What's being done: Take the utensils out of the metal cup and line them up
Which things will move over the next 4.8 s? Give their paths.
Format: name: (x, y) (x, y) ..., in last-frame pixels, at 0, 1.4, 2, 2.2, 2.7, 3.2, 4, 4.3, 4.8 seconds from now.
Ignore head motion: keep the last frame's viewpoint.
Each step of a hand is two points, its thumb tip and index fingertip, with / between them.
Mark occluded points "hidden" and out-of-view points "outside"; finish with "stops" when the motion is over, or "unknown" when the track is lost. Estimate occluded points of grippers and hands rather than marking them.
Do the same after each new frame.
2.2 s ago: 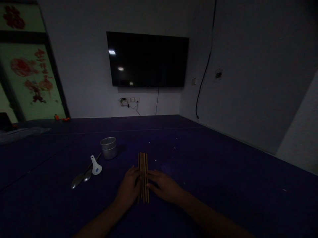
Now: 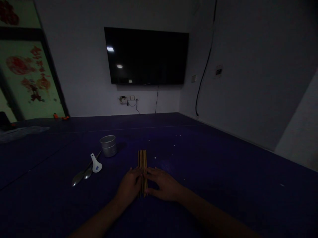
left hand: (141, 176)/(148, 170) (140, 178)/(148, 168) (141, 175)/(149, 168) (140, 175)/(149, 168) (140, 176)/(145, 177) (140, 175)/(141, 178) (139, 176)/(139, 177) (136, 177)/(135, 176) (134, 175)/(132, 178)
right hand: (145, 196)/(140, 176) (145, 193)/(141, 175) (148, 184)/(141, 175) (149, 182)/(141, 175) (149, 183)/(141, 177) stops

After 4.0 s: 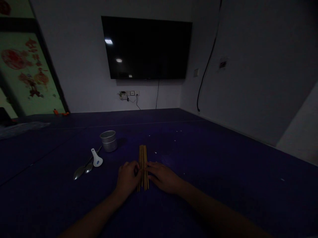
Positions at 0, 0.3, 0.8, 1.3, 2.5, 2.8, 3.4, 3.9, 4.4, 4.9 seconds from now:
pair of wooden chopsticks: (139, 165) (136, 163) (135, 162) (134, 162) (151, 165) (151, 164) (153, 169) stops
left hand: (140, 170)/(140, 171) (137, 171)/(136, 170) (135, 169)/(133, 172) (135, 168)/(132, 174) (152, 169)/(150, 179) (149, 166)/(149, 175) (143, 170)/(147, 171) (145, 171)/(150, 167) (149, 175)/(156, 169) (149, 174)/(155, 170)
right hand: (149, 179)/(142, 172) (149, 179)/(142, 172) (148, 179)/(141, 171) (149, 179)/(142, 171) (153, 169)/(145, 163) (154, 167)/(147, 161) (154, 169)/(147, 167) (154, 170)/(147, 167) (155, 169)/(149, 167) (155, 169)/(150, 169)

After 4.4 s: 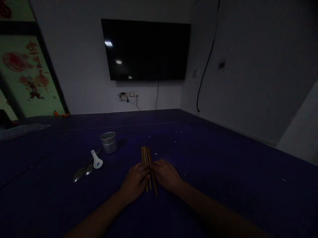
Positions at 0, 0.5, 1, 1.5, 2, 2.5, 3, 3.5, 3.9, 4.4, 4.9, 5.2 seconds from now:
left hand: (149, 176)/(156, 170) (149, 176)/(155, 171) (149, 175)/(156, 171) (147, 173)/(153, 169) (144, 173)/(149, 171) (144, 172)/(150, 166) (144, 173)/(151, 165) (143, 173)/(150, 165) (143, 173)/(150, 165) (140, 172)/(148, 165) (140, 170)/(138, 173) (138, 170)/(135, 175)
right hand: (155, 171)/(149, 168) (155, 170)/(150, 171) (154, 171)/(149, 171) (150, 175)/(144, 167) (148, 178)/(145, 168) (149, 177)/(144, 168) (149, 175)/(144, 166) (149, 174)/(145, 164) unknown

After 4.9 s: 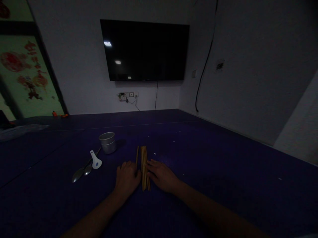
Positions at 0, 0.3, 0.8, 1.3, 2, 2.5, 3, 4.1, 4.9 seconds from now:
white ceramic soup spoon: (95, 161) (95, 161) (95, 161) (95, 161) (95, 161) (95, 161) (95, 161) (93, 156) (144, 159)
wooden chopstick: (136, 166) (135, 166) (146, 166) (153, 168) hidden hidden hidden hidden hidden
left hand: (138, 170)/(136, 173) (137, 170)/(134, 175) (146, 169)/(145, 178) (148, 174)/(153, 167) (147, 175)/(153, 166) (147, 177)/(153, 165) (145, 176)/(151, 165) (104, 161)/(97, 168) (145, 173)/(142, 177)
right hand: (148, 175)/(143, 167) (147, 175)/(142, 167) (149, 170)/(141, 163) (153, 167)/(146, 166) (152, 170)/(145, 166) (150, 172)/(144, 164) (148, 172)/(144, 163) (147, 175)/(142, 170) (151, 171)/(145, 156)

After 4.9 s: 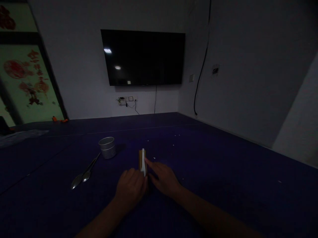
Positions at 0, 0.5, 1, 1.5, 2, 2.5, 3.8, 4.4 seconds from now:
white ceramic soup spoon: (144, 164) (153, 169) (154, 168) (154, 169) (153, 168) (151, 166) (150, 163) (153, 165)
left hand: (144, 178)/(141, 182) (148, 181)/(149, 177) (148, 181)/(153, 169) (149, 180)/(152, 173) stops
right hand: (151, 176)/(144, 160) (154, 177)/(148, 170) (145, 179)/(152, 171) (146, 177)/(152, 174) (145, 179)/(149, 171) (147, 175)/(146, 167) (149, 171)/(148, 170) (151, 170)/(154, 171)

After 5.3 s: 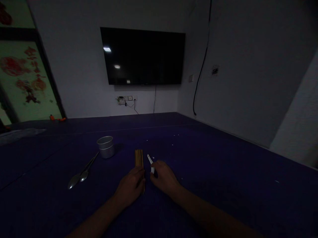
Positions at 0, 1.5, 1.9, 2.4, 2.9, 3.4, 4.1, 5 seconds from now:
white ceramic soup spoon: (152, 165) (146, 167) stops
left hand: (144, 180)/(148, 172) (144, 179)/(149, 175) (143, 180)/(149, 171) (143, 179)/(150, 171) (133, 168)/(133, 170) (88, 165)/(85, 169) unknown
right hand: (153, 173)/(150, 169) (148, 179)/(141, 174) (150, 175)/(144, 168) (147, 175)/(142, 167) (150, 173)/(144, 167) (150, 175)/(144, 169) stops

